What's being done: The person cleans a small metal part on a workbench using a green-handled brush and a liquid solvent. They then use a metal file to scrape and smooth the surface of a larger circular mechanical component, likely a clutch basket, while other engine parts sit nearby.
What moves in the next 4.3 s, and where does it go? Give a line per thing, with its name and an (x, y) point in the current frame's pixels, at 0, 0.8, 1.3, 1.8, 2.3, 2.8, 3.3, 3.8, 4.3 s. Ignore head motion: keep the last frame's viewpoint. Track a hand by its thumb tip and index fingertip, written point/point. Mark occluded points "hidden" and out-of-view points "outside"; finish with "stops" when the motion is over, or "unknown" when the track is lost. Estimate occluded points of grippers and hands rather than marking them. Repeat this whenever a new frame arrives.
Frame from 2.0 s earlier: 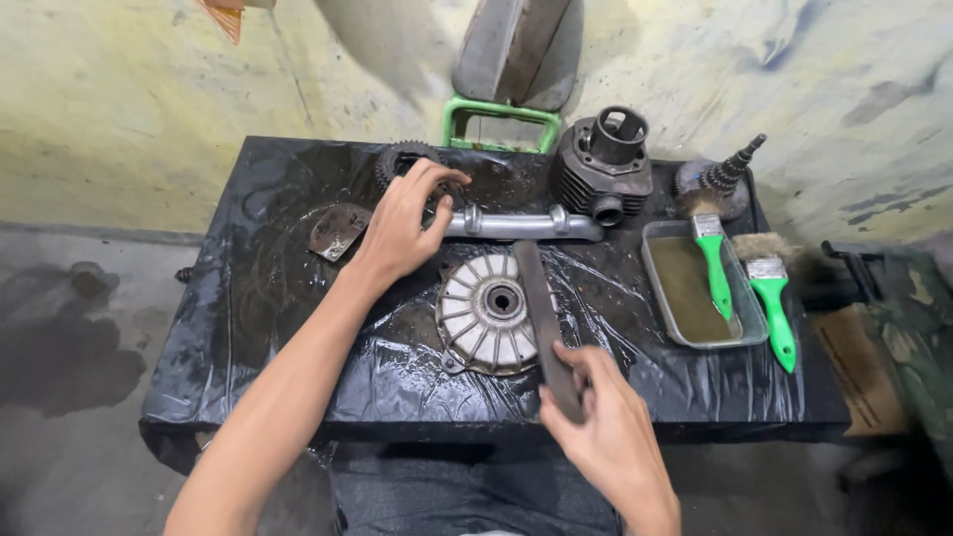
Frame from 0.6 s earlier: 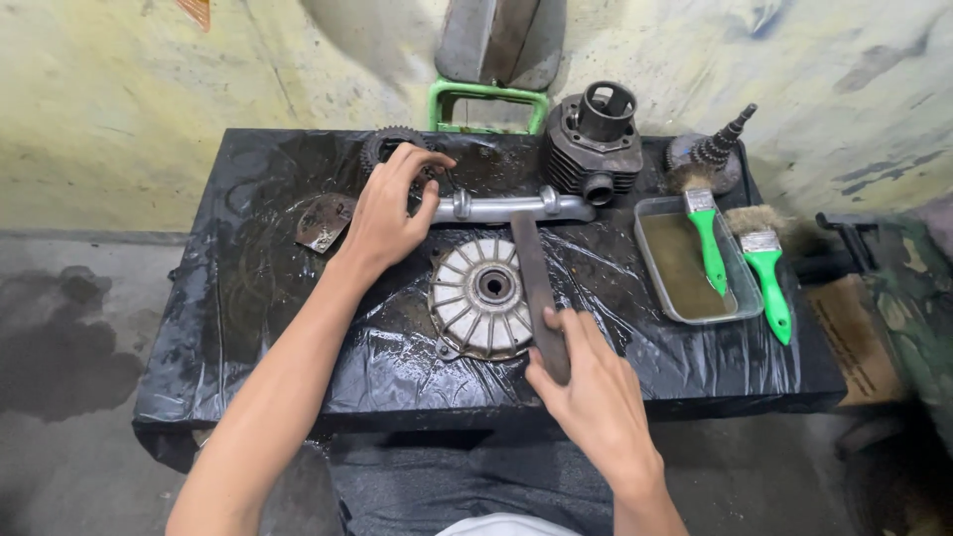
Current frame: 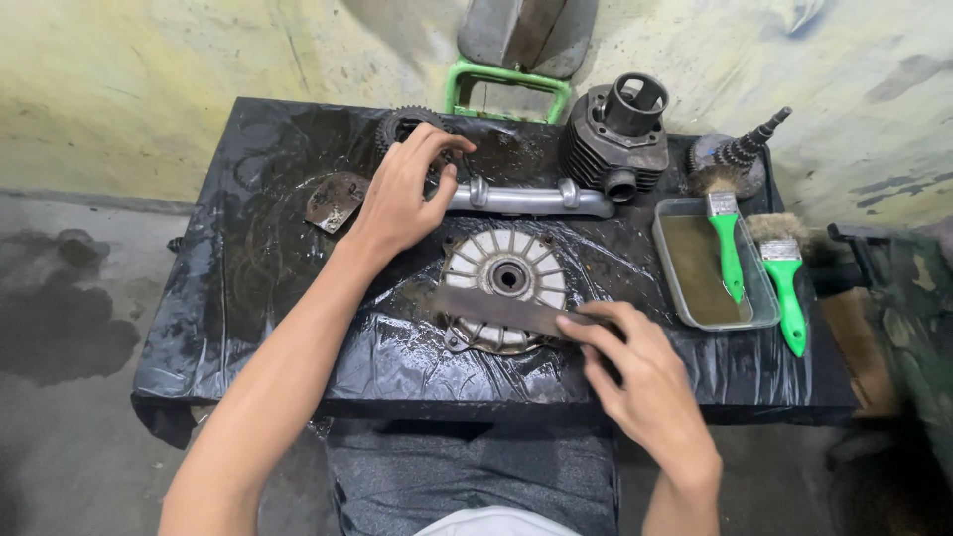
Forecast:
flat metal file: (524, 316) (560, 325) (505, 321) (550, 330) (576, 336) (482, 300) (491, 360) (462, 278) (472, 335)
left hand: (448, 168)/(471, 151) (446, 169)/(469, 152) (448, 168)/(471, 151) (448, 171)/(470, 153) (447, 170)/(469, 152) (445, 169)/(469, 150) (444, 169)/(466, 147) (435, 162)/(455, 137) (437, 164)/(455, 136)
right hand: (586, 355)/(562, 322) (614, 359)/(593, 328) (566, 359)/(545, 324) (605, 372)/(585, 337) (625, 380)/(608, 344) (507, 358)/(502, 317) (499, 434)/(507, 385) (444, 337)/(466, 318) (460, 410)/(484, 372)

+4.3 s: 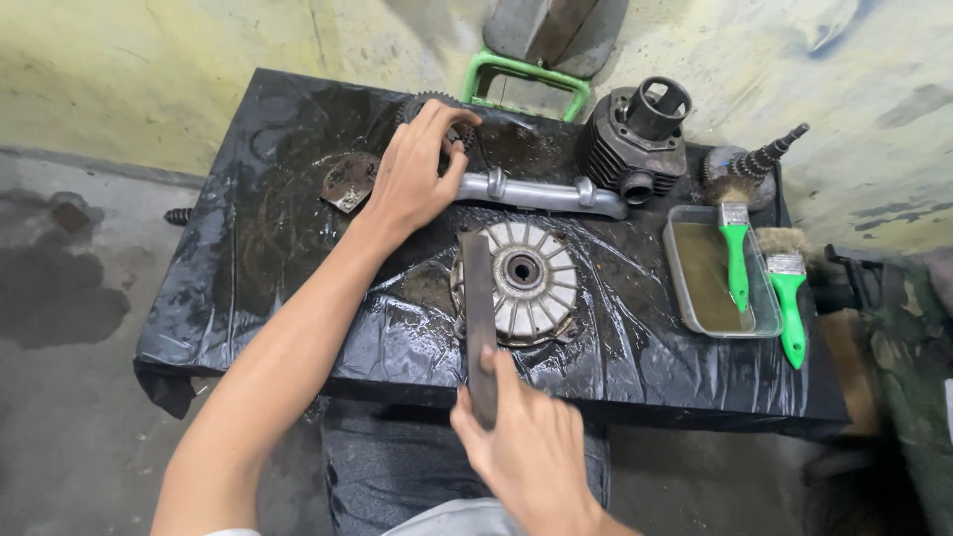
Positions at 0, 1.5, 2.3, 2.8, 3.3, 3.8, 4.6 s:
flat metal file: (479, 325) (493, 300) (507, 315) (536, 341) (530, 334) (535, 344) (492, 306)
right hand: (463, 398)/(489, 362) (514, 372)/(513, 322) (539, 382)/(531, 333) (572, 404)/(561, 354) (564, 398)/(553, 349) (574, 404)/(560, 351) (526, 370)/(516, 318)

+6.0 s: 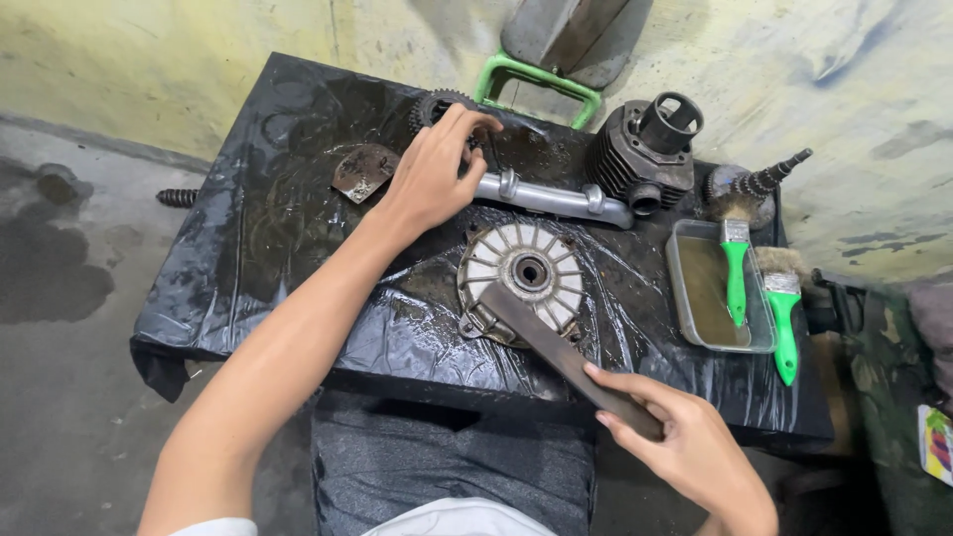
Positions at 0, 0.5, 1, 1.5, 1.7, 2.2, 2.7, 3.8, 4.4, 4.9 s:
flat metal file: (569, 359) (509, 312) (559, 362) (510, 313) (558, 357) (523, 324) (577, 368) (575, 369) (507, 311) (588, 368)
right hand: (602, 422)/(591, 375) (541, 385)/(531, 324) (588, 428)/(575, 374) (540, 383)/(530, 323) (593, 424)/(578, 367) (552, 390)/(543, 336) (614, 434)/(596, 376) (609, 435)/(594, 379) (540, 381)/(527, 320) (626, 431)/(610, 376)

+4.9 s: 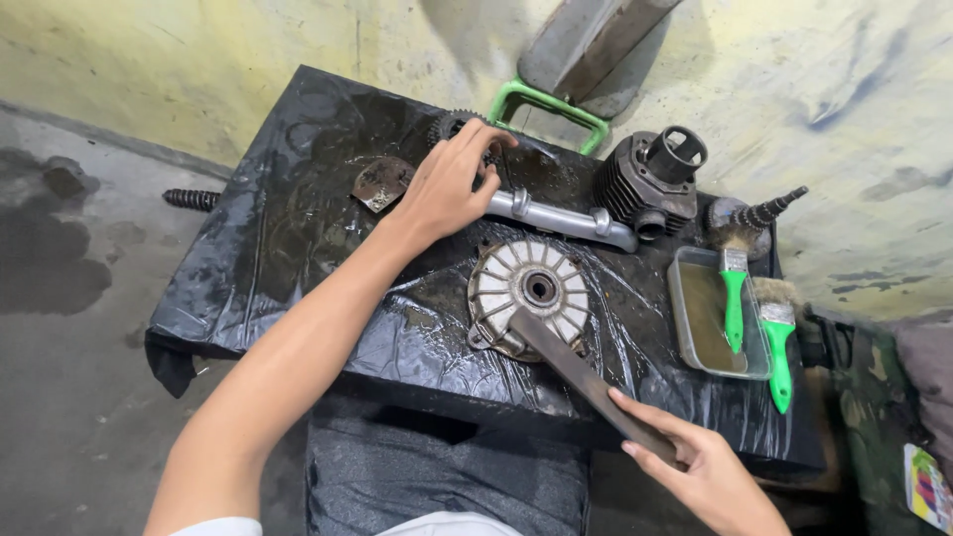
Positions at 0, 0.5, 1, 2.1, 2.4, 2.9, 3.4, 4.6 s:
flat metal file: (591, 386) (528, 322) (615, 393) (625, 381) (620, 376) (559, 340) (601, 372) (588, 312)
right hand: (627, 450)/(612, 395) (554, 389)/(547, 331) (650, 447)/(636, 398) (664, 440)/(650, 389) (655, 434)/(642, 384) (596, 397)/(583, 349) (638, 431)/(624, 381) (610, 386)/(609, 326)

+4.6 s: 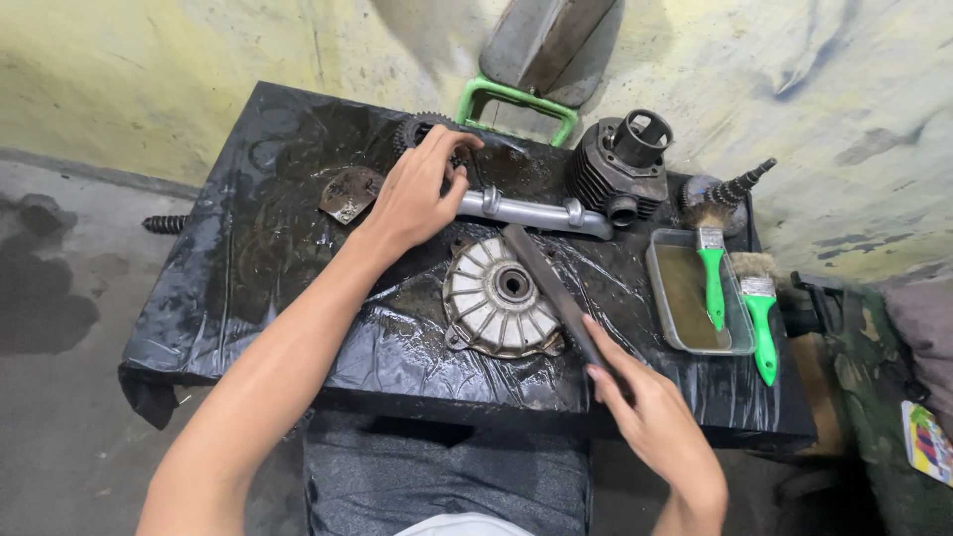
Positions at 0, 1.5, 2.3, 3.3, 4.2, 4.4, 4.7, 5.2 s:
flat metal file: (564, 305) (514, 250) (539, 349) (565, 349) (556, 291) (558, 315) (564, 327) (553, 274)
right hand: (591, 377)/(587, 317) (576, 281)/(540, 257) (503, 428)/(542, 381) (550, 434)/(573, 376) (552, 363)/(565, 309) (543, 394)/(565, 335) (554, 400)/(574, 344) (546, 339)/(563, 287)

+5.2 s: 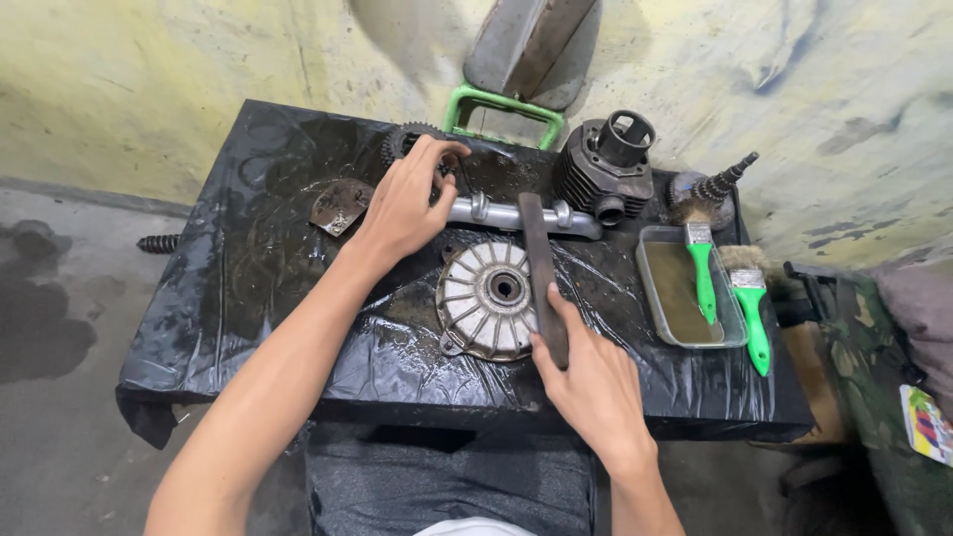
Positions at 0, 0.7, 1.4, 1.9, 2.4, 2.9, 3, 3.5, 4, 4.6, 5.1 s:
flat metal file: (542, 277) (568, 319) (552, 305) (540, 334) (521, 258) (533, 265) (548, 287) (542, 292) (508, 250) (581, 340) (548, 281)
right hand: (537, 341)/(552, 289) (600, 389)/(587, 334) (559, 384)/(567, 330) (522, 406)/(545, 368) (577, 292)/(550, 273) (578, 320)/(558, 292) (576, 354)/(566, 315) (594, 354)/(571, 309) (558, 281)/(530, 265) (590, 419)/(593, 366) (546, 343)/(554, 302)

